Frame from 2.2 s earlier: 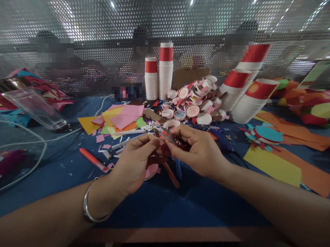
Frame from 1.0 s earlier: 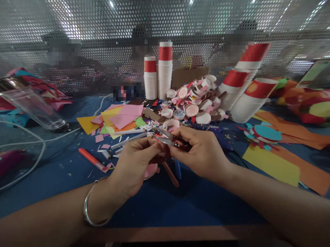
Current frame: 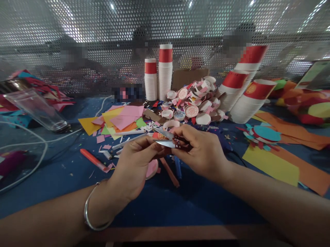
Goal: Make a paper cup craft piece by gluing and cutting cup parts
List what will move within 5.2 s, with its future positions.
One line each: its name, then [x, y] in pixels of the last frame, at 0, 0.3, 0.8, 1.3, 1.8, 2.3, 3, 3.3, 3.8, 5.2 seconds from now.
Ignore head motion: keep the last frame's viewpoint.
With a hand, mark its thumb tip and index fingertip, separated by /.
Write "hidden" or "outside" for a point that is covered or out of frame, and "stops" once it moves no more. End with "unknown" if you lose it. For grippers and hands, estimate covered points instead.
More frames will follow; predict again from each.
small metal scissors: [174, 141] [173, 144] [173, 138] [173, 136] [178, 133] [175, 137] [174, 138] [176, 135] [175, 137] [172, 136]
red and white paper cup strip ring: [159, 139] [158, 140] [154, 133] [156, 133] [159, 142] [159, 151] [158, 151] [163, 149] [163, 153] [160, 146]
left hand: [169, 140]/[167, 142] [169, 145]/[163, 145] [158, 132]/[156, 135] [159, 133]/[158, 136] [157, 134]/[160, 137] [163, 139]/[164, 138] [166, 139]/[167, 141] [171, 142]/[170, 137] [171, 147]/[168, 144] [166, 137]/[160, 135]
right hand: [172, 145]/[171, 140] [169, 145]/[169, 141] [166, 144]/[172, 135] [166, 142]/[172, 138] [167, 139]/[175, 139] [166, 147]/[169, 144] [167, 146]/[172, 147] [170, 143]/[173, 146] [167, 147]/[176, 149] [168, 142]/[174, 149]

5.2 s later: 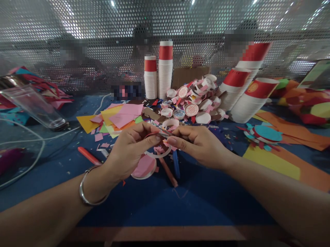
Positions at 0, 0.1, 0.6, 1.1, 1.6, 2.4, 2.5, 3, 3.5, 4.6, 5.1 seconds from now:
small metal scissors: [171, 135] [171, 135] [172, 136] [172, 137] [172, 137] [172, 135] [173, 136] [172, 135] [176, 128] [179, 132] [178, 133]
red and white paper cup strip ring: [158, 145] [158, 144] [157, 142] [157, 142] [158, 142] [158, 141] [157, 141] [156, 144] hidden hidden [145, 165]
right hand: [165, 141]/[173, 148] [166, 142]/[173, 149] [166, 142]/[173, 149] [166, 141]/[175, 149] [167, 141]/[177, 151] [168, 140]/[178, 151] [168, 141]/[177, 151] [167, 139]/[180, 150] [172, 132]/[182, 142] [167, 141]/[186, 143] [169, 140]/[186, 143]

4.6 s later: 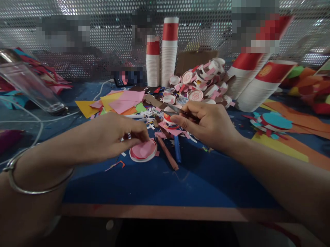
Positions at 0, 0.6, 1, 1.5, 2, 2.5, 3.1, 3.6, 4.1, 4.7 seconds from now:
small metal scissors: [180, 112] [180, 114] [180, 115] [179, 116] [178, 116] [173, 122] [169, 125] [171, 126] [172, 124] [172, 123]
red and white paper cup strip ring: hidden [143, 149] [144, 149] [146, 149] [147, 149] [149, 151] [157, 143] [162, 145] [164, 147] [166, 147]
pink paper disc with white cup rim: [143, 150] [143, 150] [143, 150] [146, 149] [147, 149] [149, 151] [157, 142] [162, 147] [164, 149] [166, 150]
right hand: [168, 120]/[187, 125] [170, 121]/[187, 125] [169, 122]/[184, 126] [168, 123]/[184, 127] [168, 124]/[182, 127] [162, 129]/[175, 133] [158, 136]/[168, 137] [160, 136]/[169, 135] [160, 137]/[173, 137] [160, 136]/[170, 136]

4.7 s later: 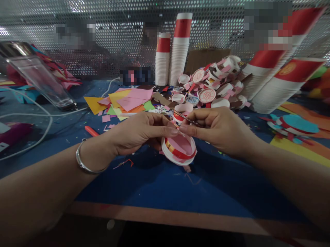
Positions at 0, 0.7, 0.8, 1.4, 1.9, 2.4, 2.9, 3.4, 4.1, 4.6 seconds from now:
small metal scissors: [187, 119] [186, 122] [186, 122] [194, 111] [205, 105] [205, 104] [206, 102] [191, 122] [189, 122] [187, 123]
red and white paper cup strip ring: [179, 145] [181, 146] [182, 146] [181, 142] [184, 126] [181, 128] [178, 128] [174, 127] [173, 128] [172, 129]
pink paper disc with white cup rim: [179, 148] [181, 148] [182, 148] [181, 141] [184, 129] [181, 126] [178, 126] [175, 123] stops
left hand: [184, 132]/[176, 131] [189, 129]/[183, 135] [187, 130]/[181, 134] [185, 135]/[177, 123] [183, 130]/[181, 119] [181, 122]/[172, 113] [180, 117]/[173, 119] [179, 111]/[172, 118] [170, 112]/[174, 115] [170, 112]/[170, 110]
right hand: [174, 133]/[183, 133] [173, 136]/[186, 135] [173, 135]/[187, 135] [180, 119]/[185, 124] [186, 113]/[190, 120] [189, 110]/[191, 121] [188, 110]/[193, 117] [180, 130]/[184, 130] [179, 130]/[176, 130] [180, 131]/[177, 132]

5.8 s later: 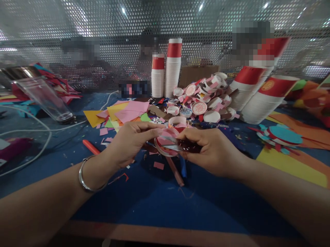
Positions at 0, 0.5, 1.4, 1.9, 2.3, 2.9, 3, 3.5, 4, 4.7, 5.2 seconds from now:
small metal scissors: [179, 144] [188, 125] [186, 128] [188, 128] [186, 129] [187, 127] [187, 128] [181, 140] [180, 141] [179, 140] [182, 139]
pink paper disc with white cup rim: [168, 141] [168, 141] [172, 145] [171, 146] [169, 141] [171, 146] [171, 146] [169, 142] [168, 143] [167, 144] [167, 153]
left hand: [169, 130]/[168, 129] [165, 130]/[167, 129] [170, 134]/[172, 130] [170, 133]/[170, 133] [166, 130]/[166, 129] [170, 134]/[171, 132] [171, 133]/[171, 132] [168, 132]/[166, 132] [171, 132]/[167, 133] [167, 135]/[166, 137] [170, 148]/[173, 147]
right hand: [180, 152]/[177, 151] [174, 133]/[179, 132] [176, 134]/[178, 133] [178, 133]/[179, 132] [176, 136]/[178, 136] [178, 134]/[178, 133] [178, 135]/[179, 134] [171, 148]/[176, 152] [174, 150]/[177, 154] [171, 151]/[176, 153] [174, 149]/[175, 151]

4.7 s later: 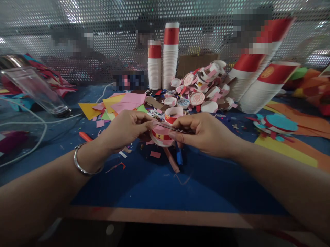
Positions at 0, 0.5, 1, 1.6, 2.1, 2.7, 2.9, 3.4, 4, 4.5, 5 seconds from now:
small metal scissors: [174, 128] [176, 127] [183, 112] [171, 121] [171, 123] [172, 125] [171, 125] [177, 118] [174, 122] [174, 120] [170, 117]
red and white paper cup strip ring: [162, 136] [164, 133] [163, 120] [157, 113] [157, 112] [158, 114] [158, 114] [162, 119] [158, 121] [156, 117] [152, 114]
pink paper disc with white cup rim: [162, 133] [162, 141] [160, 138] stops
left hand: [163, 124]/[161, 127] [165, 136]/[168, 135] [160, 125]/[157, 127] [157, 120]/[153, 121] [158, 121]/[154, 122] [159, 122]/[154, 124] [160, 123]/[154, 125] [167, 125]/[160, 127] [171, 127]/[165, 133] [167, 122]/[161, 127] [157, 116]/[154, 122]
right hand: [165, 139]/[171, 141] [168, 137]/[170, 139] [169, 117]/[174, 123] [165, 125]/[171, 136] [165, 128]/[177, 139] [165, 129]/[183, 142] [165, 129]/[183, 142] [162, 126]/[173, 130] [166, 130]/[169, 131] [164, 124]/[167, 126] [163, 122]/[168, 131]

